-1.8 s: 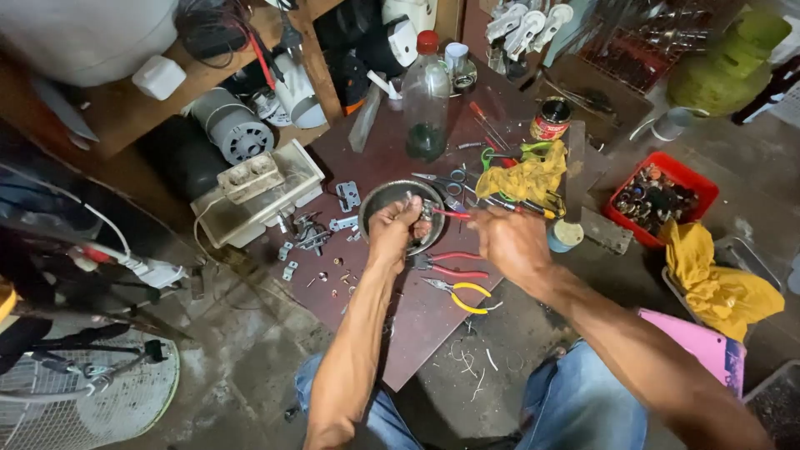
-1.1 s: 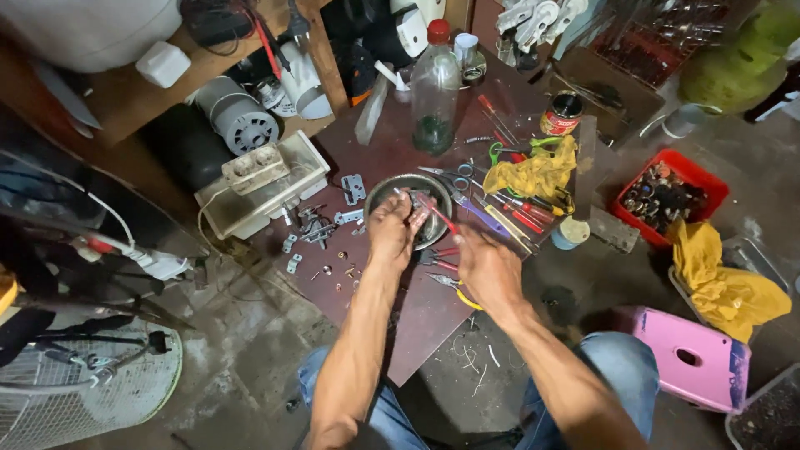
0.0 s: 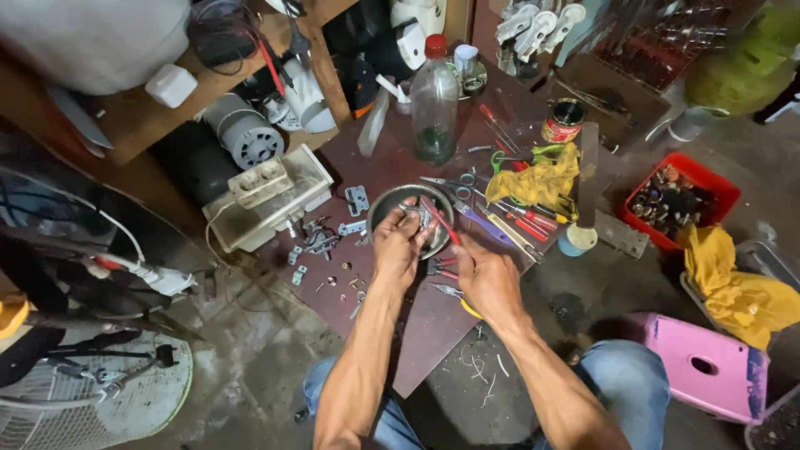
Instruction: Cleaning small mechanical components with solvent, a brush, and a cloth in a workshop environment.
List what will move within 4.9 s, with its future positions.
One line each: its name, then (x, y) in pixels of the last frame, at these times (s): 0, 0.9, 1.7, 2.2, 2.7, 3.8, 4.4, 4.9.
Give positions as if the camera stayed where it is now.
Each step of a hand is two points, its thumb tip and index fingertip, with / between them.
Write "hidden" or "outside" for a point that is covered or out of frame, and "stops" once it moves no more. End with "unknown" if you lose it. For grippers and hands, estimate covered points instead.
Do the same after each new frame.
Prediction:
small silver metal valve body: (419, 216) (420, 214) (425, 225) (428, 224) (429, 226) (427, 220) (415, 208) (398, 212)
red toothbrush: (448, 229) (461, 223) (461, 228) (462, 226) (467, 232) (452, 227) (437, 234) (440, 244)
left hand: (415, 213)/(414, 203) (415, 215)/(411, 195) (435, 225)/(423, 200) (438, 231)/(422, 209) (441, 236)/(427, 211) (446, 231)/(423, 200) (428, 225)/(403, 186) (410, 217)/(401, 195)
right hand: (455, 251)/(454, 234) (472, 244)/(469, 234) (477, 241)/(474, 231) (474, 239)/(473, 229) (473, 244)/(470, 234) (459, 247)/(457, 233) (442, 252)/(438, 235) (438, 157)/(491, 110)

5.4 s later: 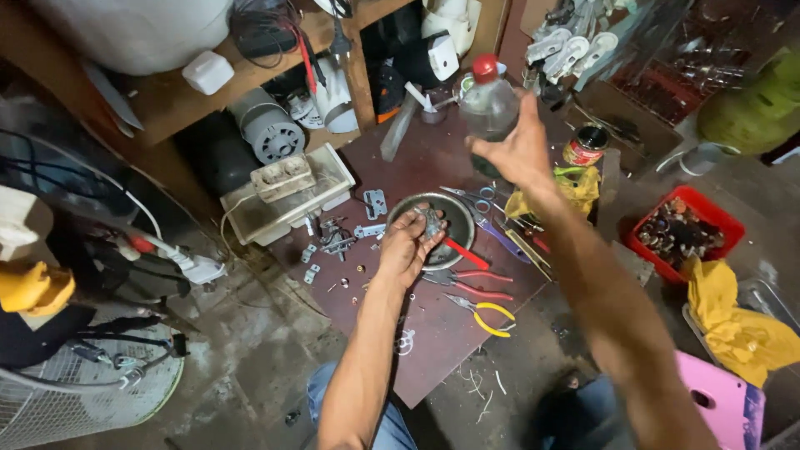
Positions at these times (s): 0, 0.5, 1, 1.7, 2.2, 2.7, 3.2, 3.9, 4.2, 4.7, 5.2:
clear plastic bottle with red cap: (490, 115) (572, 156) (554, 137) (567, 118) (572, 117) (568, 121) (562, 120) (559, 118) (565, 143) (510, 136) (468, 107)
left hand: (425, 217)/(428, 207) (430, 216)/(432, 209) (431, 220)/(436, 204) (449, 219)/(443, 213) (449, 222)/(456, 212) (433, 212)/(436, 207) (430, 218)/(431, 201) (423, 215)/(425, 219) (427, 222)/(424, 209) (452, 229)/(438, 202) (455, 231)/(442, 202)
right hand: (462, 144)/(501, 97) (523, 180)/(506, 160) (500, 176)/(483, 166) (509, 169)/(473, 146) (513, 162)/(479, 144) (511, 169)/(477, 149) (506, 173)/(470, 151) (499, 166)/(466, 148) (523, 194)/(491, 143) (492, 184)/(535, 117) (440, 127)/(488, 89)

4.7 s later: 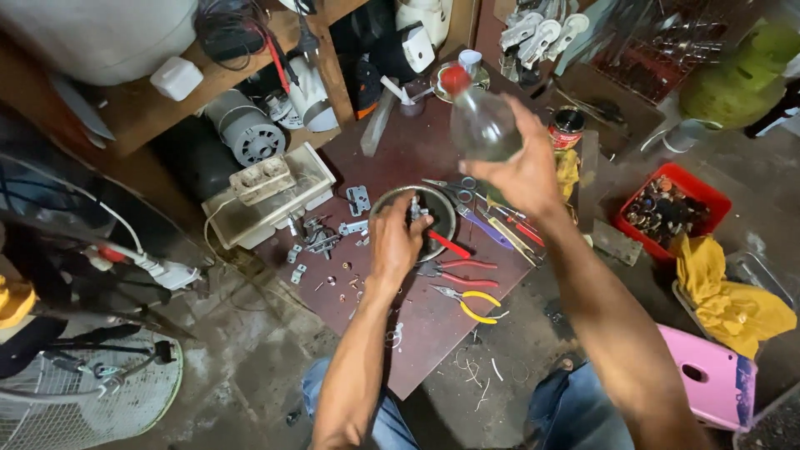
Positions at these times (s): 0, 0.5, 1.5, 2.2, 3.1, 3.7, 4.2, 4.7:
small silver metal valve body: (416, 211) (419, 210) (432, 202) (419, 194) (507, 311) (543, 344) (550, 365) (522, 376)
clear plastic bottle with red cap: (482, 122) (443, 97) (441, 110) stops
stained yellow cloth: (566, 172) (566, 172) (540, 182) (635, 174) (525, 407) outside outside outside
left hand: (433, 220)/(417, 193) (435, 221)/(421, 194) (448, 207)/(429, 182) (438, 198)/(415, 176) (467, 303)/(507, 287) (519, 343)/(544, 330) (535, 364)/(526, 345) (507, 376)/(497, 367)
right hand: (466, 172)/(504, 102) (415, 118)/(460, 77) (527, 196)/(545, 184) (684, 171)/(651, 167) (546, 329)/(525, 325) (575, 340)/(565, 316) (625, 366)/(610, 341) (554, 391)/(570, 385)

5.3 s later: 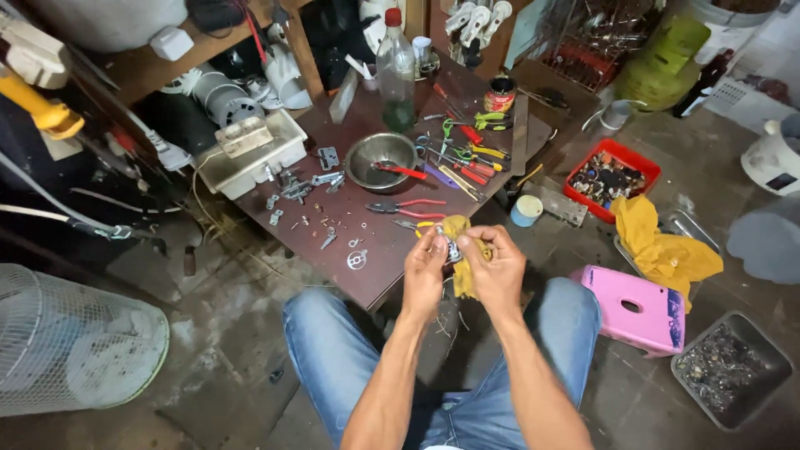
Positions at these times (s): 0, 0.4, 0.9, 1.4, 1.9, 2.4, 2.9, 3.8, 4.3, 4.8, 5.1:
small silver metal valve body: (451, 250) (442, 245) (432, 240) (448, 254) (445, 263) (447, 265) (450, 268) (455, 245) (447, 244) (438, 243) (434, 242)
stained yellow cloth: (465, 255) (448, 237) (441, 300) (471, 242) (467, 259) (454, 262) (478, 247) (472, 250) (461, 285) (457, 264) (464, 245)
left hand: (438, 236)/(437, 221) (437, 245)/(452, 243) (414, 228)/(425, 241) (417, 237)/(451, 243) (390, 249)/(454, 252) (416, 275)/(443, 271) (424, 289)/(450, 268) (451, 242)/(472, 237) (425, 249)/(454, 276) (415, 239)/(447, 259) (398, 221)/(442, 231)
right hand: (458, 238)/(466, 232) (456, 237)/(448, 228) (443, 274)/(448, 280) (489, 188)/(483, 198) (472, 219)/(461, 216) (454, 248)/(452, 240) (473, 229)/(486, 230) (454, 261)/(470, 232) (453, 262)/(452, 256) (451, 252)/(444, 238) (467, 223)/(472, 208)

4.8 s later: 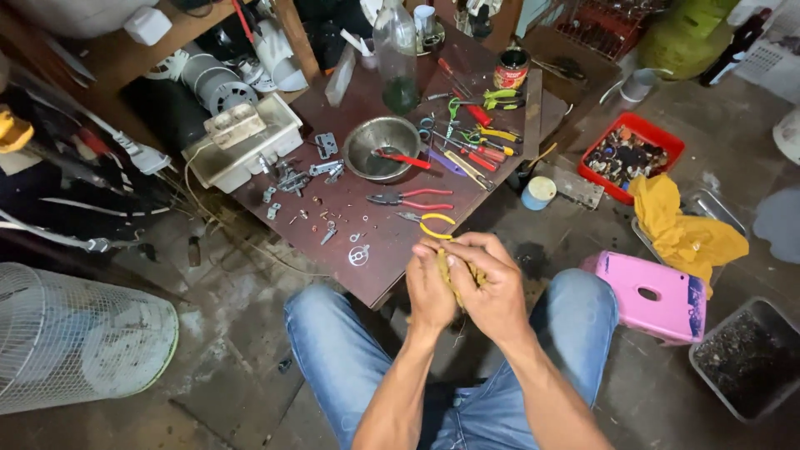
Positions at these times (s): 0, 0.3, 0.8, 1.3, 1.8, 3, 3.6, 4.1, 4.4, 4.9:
small silver metal valve body: (439, 246) (434, 245) (420, 249) (418, 267) (413, 300) (439, 265) (447, 237) (472, 229) (449, 213) (428, 191)
stained yellow cloth: (458, 274) (466, 250) (461, 233) (472, 250) (453, 244) (467, 250) (479, 234) (486, 227) (470, 226) (476, 255)
red-handled screwdriver: (476, 157) (476, 157) (476, 157) (476, 157) (476, 157) (507, 178) (537, 226) (511, 221) hidden hidden
left hand: (412, 245)/(448, 264) (395, 224)/(443, 231) (408, 218)/(422, 242) (405, 240)/(441, 251) (412, 270)/(439, 283) (443, 229)/(465, 236) (440, 203)/(458, 212) (479, 189)/(496, 203) (452, 178)/(471, 193) (403, 163)/(447, 186)
right hand: (451, 259)/(443, 245) (469, 226)/(475, 210) (467, 244)/(464, 233) (496, 221)/(491, 216) (515, 180)/(517, 179) (501, 162)/(497, 154) (498, 234)/(517, 227) (507, 232)/(500, 198) (497, 229)/(499, 224) (504, 246)/(509, 267)

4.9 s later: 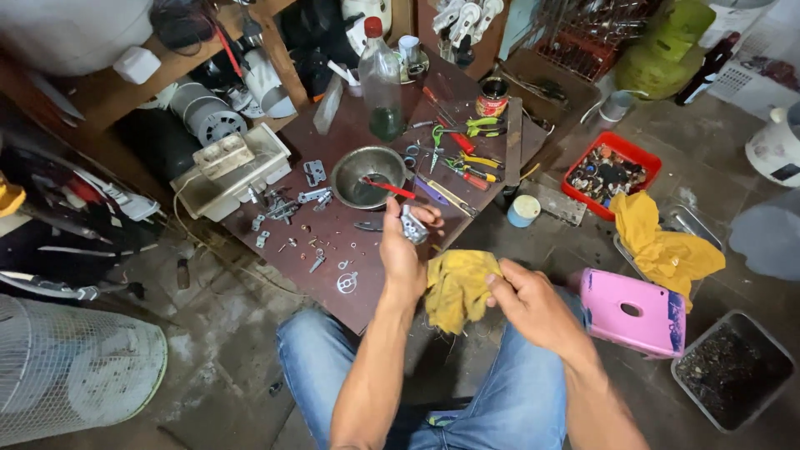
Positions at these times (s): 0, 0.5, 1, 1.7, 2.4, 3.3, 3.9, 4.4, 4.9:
small silver metal valve body: (412, 226) (442, 247) (442, 249) (443, 251) (460, 257) (408, 272) (419, 242) (434, 244) (446, 224)
stained yellow cloth: (460, 288) (460, 275) (471, 256) (441, 309) (483, 327) (510, 305) (477, 275) (474, 255) (496, 230)
left hand: (388, 199)/(431, 221) (424, 216)/(462, 232) (421, 205)/(443, 230) (444, 213)/(466, 243) (443, 226)/(477, 250) (387, 237)/(412, 259) (422, 220)/(417, 221) (403, 217)/(434, 227) (397, 193)/(445, 202)
right hand: (486, 279)/(491, 299) (463, 270)/(465, 239) (455, 280)/(461, 261) (450, 264)/(463, 284) (484, 291)/(483, 303) (529, 302)/(521, 298) (491, 288)/(483, 277) (471, 273)/(471, 252) (469, 256)/(468, 241)

